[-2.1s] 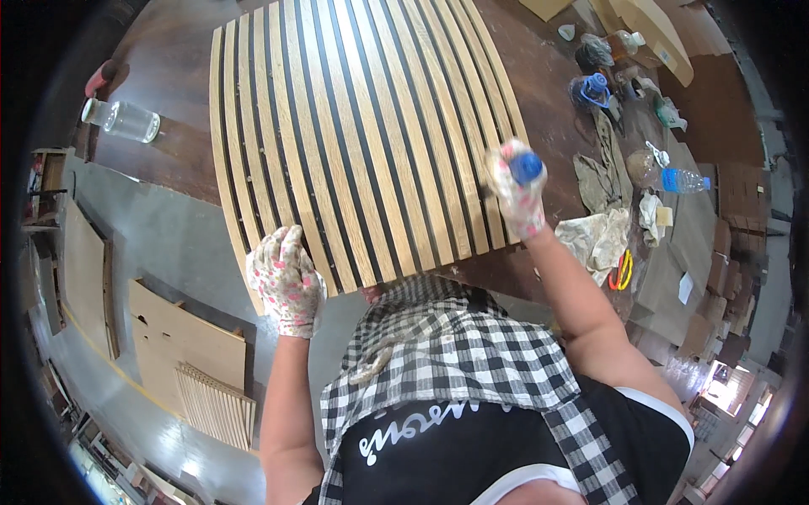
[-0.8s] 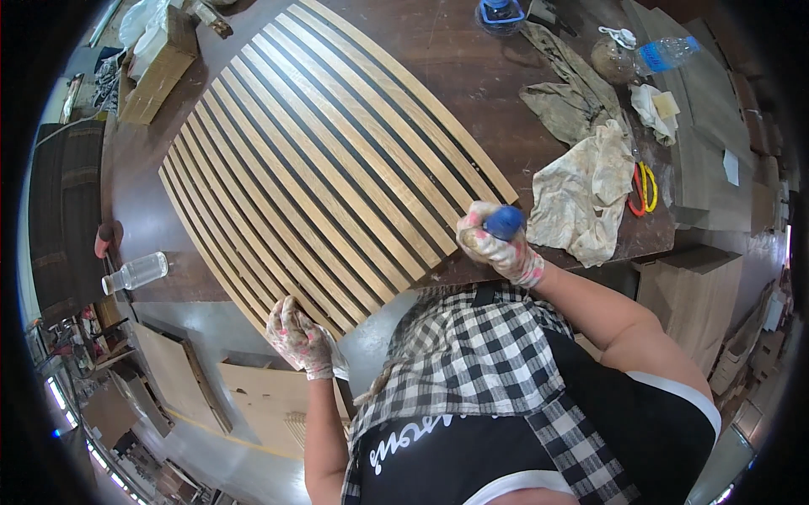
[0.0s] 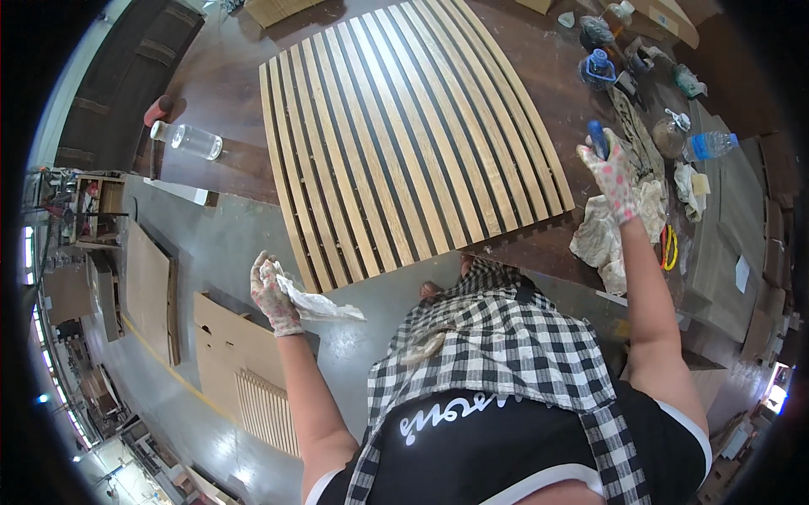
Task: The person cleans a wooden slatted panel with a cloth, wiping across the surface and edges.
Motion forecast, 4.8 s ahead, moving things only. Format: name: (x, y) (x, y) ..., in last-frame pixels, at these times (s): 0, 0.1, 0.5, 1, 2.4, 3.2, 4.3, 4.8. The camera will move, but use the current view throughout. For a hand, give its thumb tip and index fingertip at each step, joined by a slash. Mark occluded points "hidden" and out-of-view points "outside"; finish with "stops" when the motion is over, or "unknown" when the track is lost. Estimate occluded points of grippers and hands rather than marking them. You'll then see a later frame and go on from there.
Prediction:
wooden slatted panel: (404, 133) (404, 133) (400, 133) (392, 150) outside outside outside outside
blue-handled scraper: (599, 141) (597, 133) (613, 165) stops
white wiping cloth: (316, 303) (316, 302) (324, 312) (346, 351) (253, 240) (227, 190) (290, 175) (274, 152)
left hand: (268, 262)/(265, 252) (267, 261)/(266, 251) (298, 267)/(297, 265) (304, 314)/(303, 305) (203, 194)/(213, 183) (173, 148)/(183, 135) (315, 156)/(310, 123) (311, 107)/(283, 80)
right hand: (583, 150)/(594, 141) (588, 142)/(600, 129) (548, 129)/(550, 117) (537, 117)/(546, 119) (662, 44)/(689, 31) (669, 16)/outside (675, 2)/outside outside

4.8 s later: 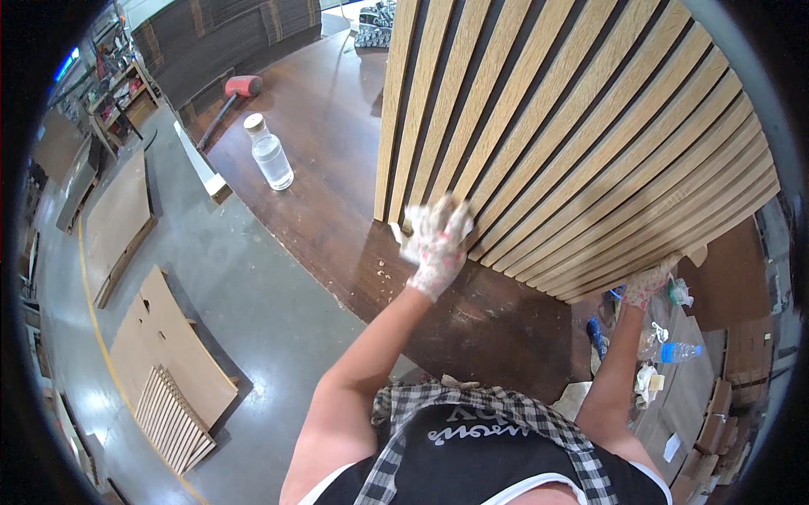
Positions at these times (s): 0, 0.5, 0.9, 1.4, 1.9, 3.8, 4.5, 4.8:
wooden slatted panel: (575, 133) (574, 130) (579, 129) (566, 146) (542, 142) (536, 166) (428, 293) (433, 290)
white wiping cloth: (415, 240) (476, 231) (465, 249) (418, 286) (401, 266) (343, 227) (293, 390) (305, 430)
left hand: (457, 227)/(461, 201) (470, 195)/(463, 167) (463, 213)/(450, 179) (416, 234)/(409, 221) (400, 236)/(397, 222) (363, 127)/(363, 127) (293, 313)/(299, 318) (292, 358)/(298, 367)
right hand: (678, 254)/(671, 237) (684, 264)/(676, 246) (684, 264)/(675, 246) (679, 265)/(666, 245) (667, 259)/(653, 252) (670, 246)/(652, 238) (542, 273)/(531, 282) (540, 276)/(531, 282)

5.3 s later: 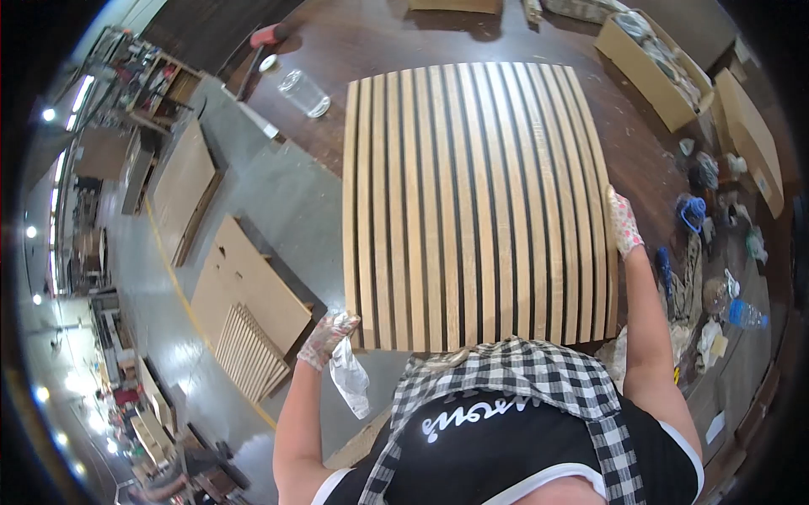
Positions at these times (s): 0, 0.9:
white wiping cloth: (349, 376) (369, 340)
left hand: (355, 327)/(352, 322) (359, 279)/(365, 283)
right hand: (608, 186)/(595, 196) (617, 174)/(608, 183)

